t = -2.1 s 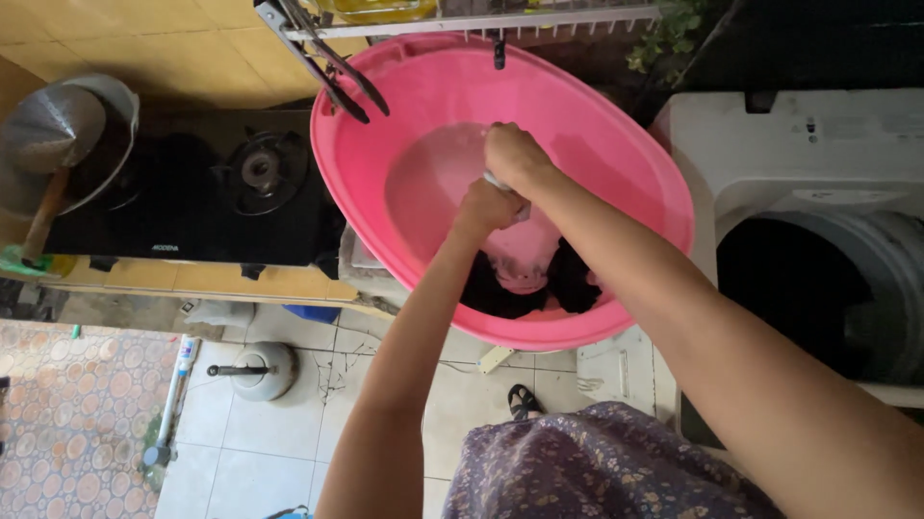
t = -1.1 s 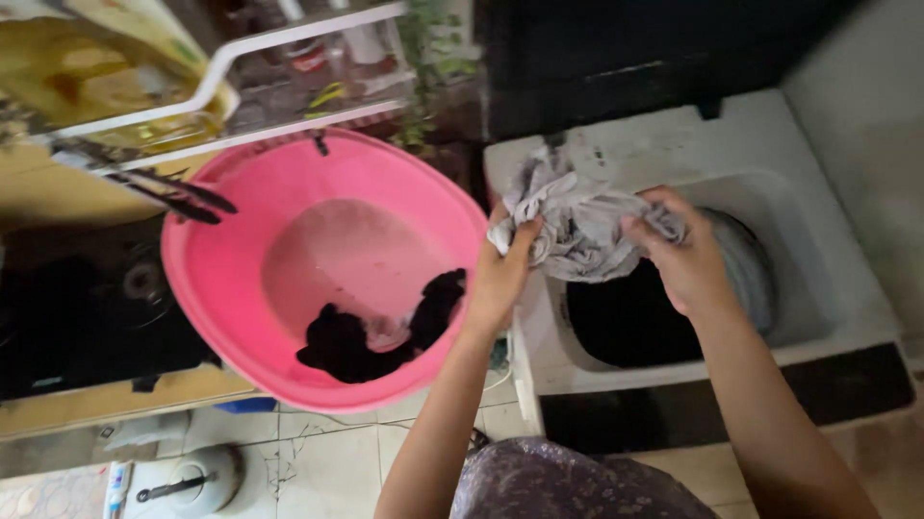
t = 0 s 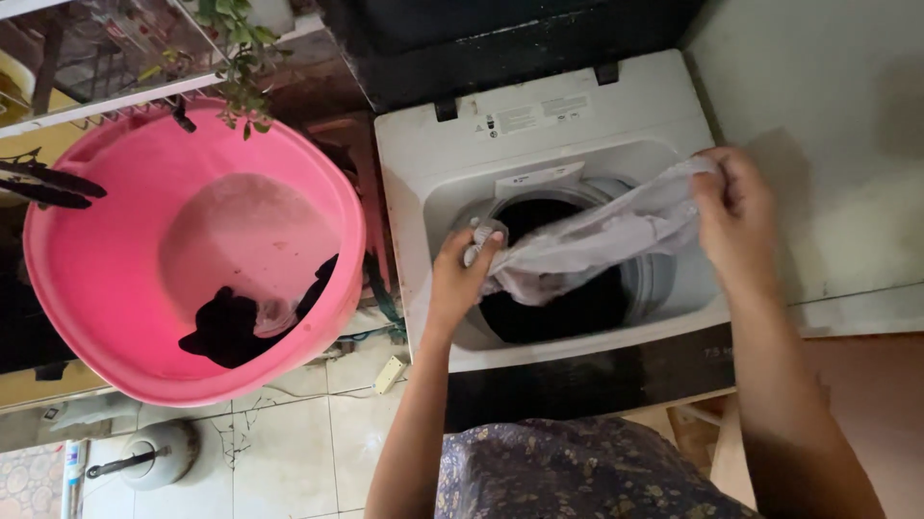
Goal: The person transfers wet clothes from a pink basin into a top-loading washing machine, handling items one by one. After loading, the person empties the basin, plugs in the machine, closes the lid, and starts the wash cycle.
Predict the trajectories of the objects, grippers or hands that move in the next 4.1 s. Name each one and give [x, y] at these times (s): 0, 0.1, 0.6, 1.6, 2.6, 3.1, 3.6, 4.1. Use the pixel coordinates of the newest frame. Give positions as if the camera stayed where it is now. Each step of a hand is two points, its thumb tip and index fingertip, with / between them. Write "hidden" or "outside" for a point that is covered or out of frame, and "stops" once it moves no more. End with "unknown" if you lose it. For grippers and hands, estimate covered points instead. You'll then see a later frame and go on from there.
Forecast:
light grey underwear: [599, 238] [601, 248] [610, 244] [565, 259] [576, 297] stops
light grey underwear: [485, 239] [482, 243] [475, 268] hidden [518, 261] [553, 223] [552, 263] [521, 248]
left hand: [500, 237]/[496, 244] [497, 235]/[490, 251] [493, 238]/[464, 272] [543, 320]/[542, 317] [525, 263]/[513, 224] [459, 251]/[463, 222] [465, 245]/[479, 244] [534, 243]/[524, 191]
right hand: [699, 176]/[688, 172] [685, 195]/[675, 206] [701, 187]/[687, 174] [627, 214]/[616, 219] [525, 278]/[519, 231] [635, 226]/[622, 175] [644, 244]/[624, 230] [578, 230]/[548, 241]

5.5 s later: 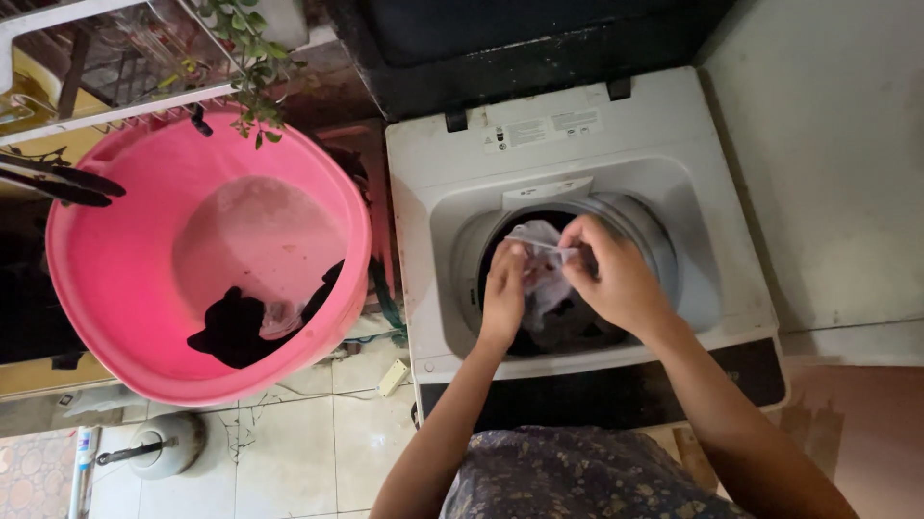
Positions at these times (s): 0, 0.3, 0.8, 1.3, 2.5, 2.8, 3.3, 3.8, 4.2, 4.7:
light grey underwear: [540, 268] [563, 252] [587, 271] [562, 265] [549, 232] [499, 271] stops
black underwear with pink trim: [323, 290] [323, 290] [323, 290] [323, 290] [323, 290] [323, 290] [323, 290] [334, 318] [361, 309] [172, 266]
left hand: [521, 249]/[529, 230] [508, 271]/[504, 255] [487, 293]/[471, 283] [449, 261]/[454, 253] [494, 288]/[490, 288] [506, 298]/[510, 290] [300, 323]/[310, 296] [126, 359]/[131, 340] [148, 343]/[151, 326] [170, 301]/[169, 272]
right hand: [565, 262]/[563, 243] [635, 242]/[620, 251] [734, 246]/[713, 255] [663, 237]/[654, 231] [632, 284]/[631, 273] [600, 319]/[602, 304] [447, 265]/[417, 257] [340, 322]/[313, 299] [346, 296]/[331, 298] [175, 279]/[137, 255]

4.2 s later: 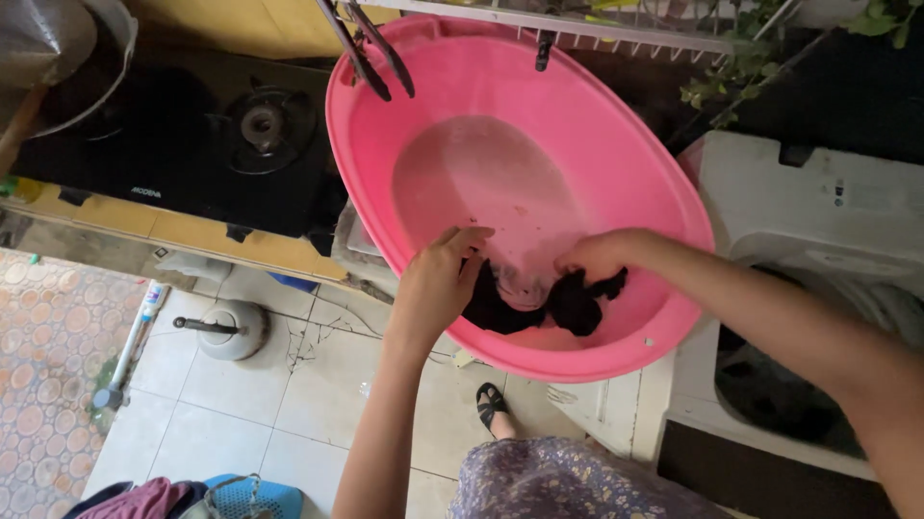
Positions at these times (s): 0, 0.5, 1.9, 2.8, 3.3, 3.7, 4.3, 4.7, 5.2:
black underwear with pink trim: [580, 300] [556, 193] outside outside [915, 327] outside outside [878, 305] outside
left hand: [481, 260]/[489, 244] [550, 231]/[551, 199] [876, 201]/[910, 191] outside [883, 252]/outside outside outside [788, 223]/[776, 222] [818, 300]/[837, 314]
right hand: [584, 283]/[556, 275] [592, 215]/[563, 171] outside [919, 364]/outside outside outside [909, 329]/[923, 309] outside outside

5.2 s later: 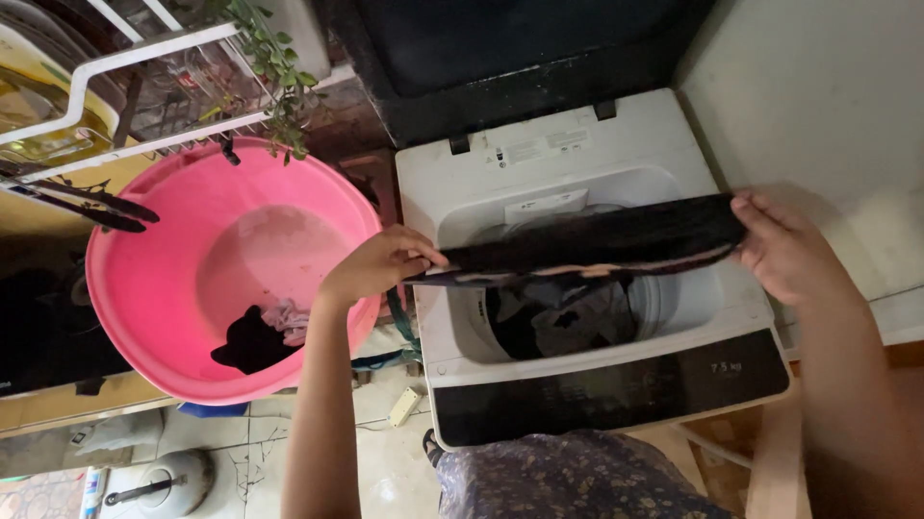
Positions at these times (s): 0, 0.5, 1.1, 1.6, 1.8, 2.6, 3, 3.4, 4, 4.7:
black underwear with pink trim: [592, 245] [573, 235] [598, 272] [582, 274] [584, 303] [558, 263] [538, 286] stops
white sock: [290, 319] [290, 319] [290, 319] [290, 319] [290, 319] [290, 319] [290, 319] [290, 319] [292, 338] [214, 291]
left hand: [428, 259]/[447, 262] [400, 263]/[436, 221] [428, 271]/[453, 279] [477, 275]/[464, 280] [477, 298]/[466, 309] [489, 308]/[483, 311] [509, 328]/[510, 316] [371, 295]/[390, 264] [199, 352]/[206, 334] [166, 317]/[215, 306]
right hand: [740, 203]/[728, 210] [738, 241]/[716, 222] [783, 228]/[784, 239] [689, 258]/[698, 256] [685, 291]/[685, 288] [642, 287]/[628, 276] [614, 320]/[611, 309] [435, 277]/[429, 264] [323, 360]/[301, 336] [192, 299]/[200, 291]

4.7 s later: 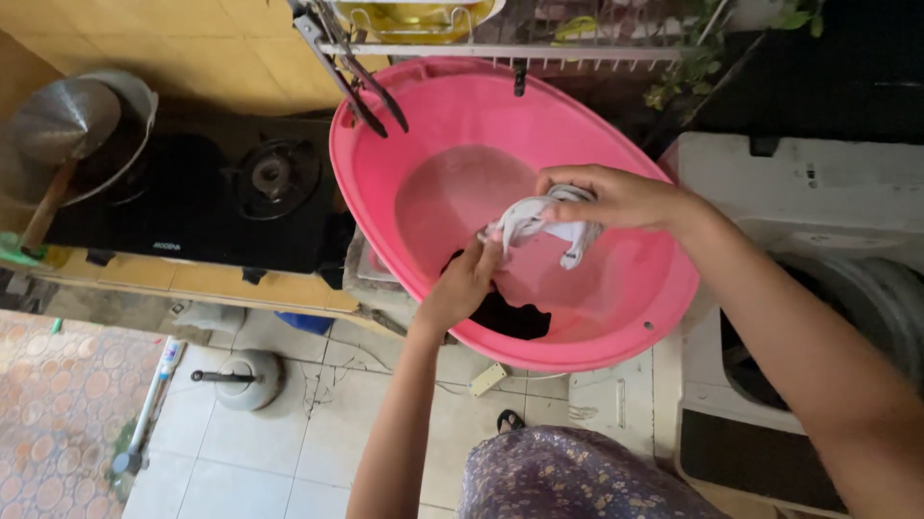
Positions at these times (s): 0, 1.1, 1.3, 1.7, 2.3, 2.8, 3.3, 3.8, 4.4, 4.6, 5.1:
white sock: [563, 219] [552, 158] [547, 163] [569, 175] [811, 230] [906, 295] [911, 359] [862, 334] [904, 366] [889, 345] [781, 322]
white sock: [508, 231] hidden hidden [537, 193] [646, 188] [807, 264] [765, 381] [746, 359] [725, 335] [721, 328] [720, 340]
left hand: [498, 231]/[510, 232] [454, 207]/[459, 194] [468, 208]/[470, 196] [543, 203]/[536, 189] [645, 169]/[659, 170] [904, 254]/[901, 256] [861, 367]/[845, 329] [791, 309]/[798, 301] [791, 328]/[792, 319] [766, 326]/[776, 306] [765, 330]/[785, 311]
right hand: [547, 221]/[534, 214] [534, 103]/[545, 148] [532, 114]/[543, 153] [557, 147]/[553, 127] [820, 242]/[798, 200] outside/[916, 264] outside/[907, 307] [898, 362]/[891, 346] [917, 331]/[895, 339] [893, 329]/[877, 322] [810, 355]/[809, 341]

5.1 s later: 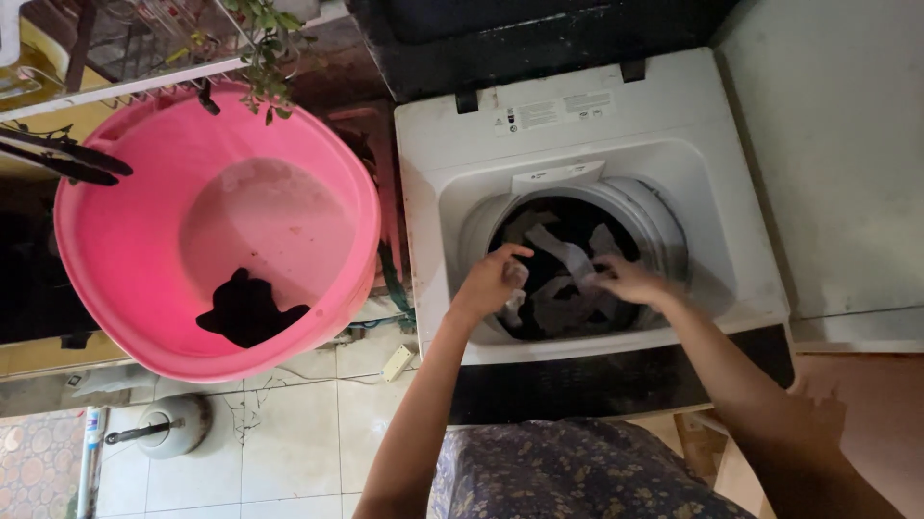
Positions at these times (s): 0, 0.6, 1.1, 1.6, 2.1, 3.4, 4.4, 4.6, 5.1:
white sock: [514, 284] [530, 250] [581, 284] [581, 284] hidden hidden hidden hidden hidden
large black underwear: [247, 310] [247, 310] [247, 310] [247, 310] [294, 317] [247, 217] [449, 255] [490, 263] [618, 239]
left hand: [518, 274]/[532, 251] [474, 227]/[470, 200] [515, 277]/[515, 256] [276, 307]/[287, 284] [118, 350]/[109, 333] [198, 248]/[202, 232] [303, 215]/[305, 227] [369, 186]/[385, 211] [442, 259]/[444, 257]
right hand: [587, 278]/[599, 261] [586, 282]/[585, 255] [601, 313]/[599, 275] [382, 240]/[368, 229] [308, 346]/[270, 308] [282, 171]/[278, 162] [656, 91]/[620, 117] [644, 239]/[622, 219] [846, 110]/[835, 113]

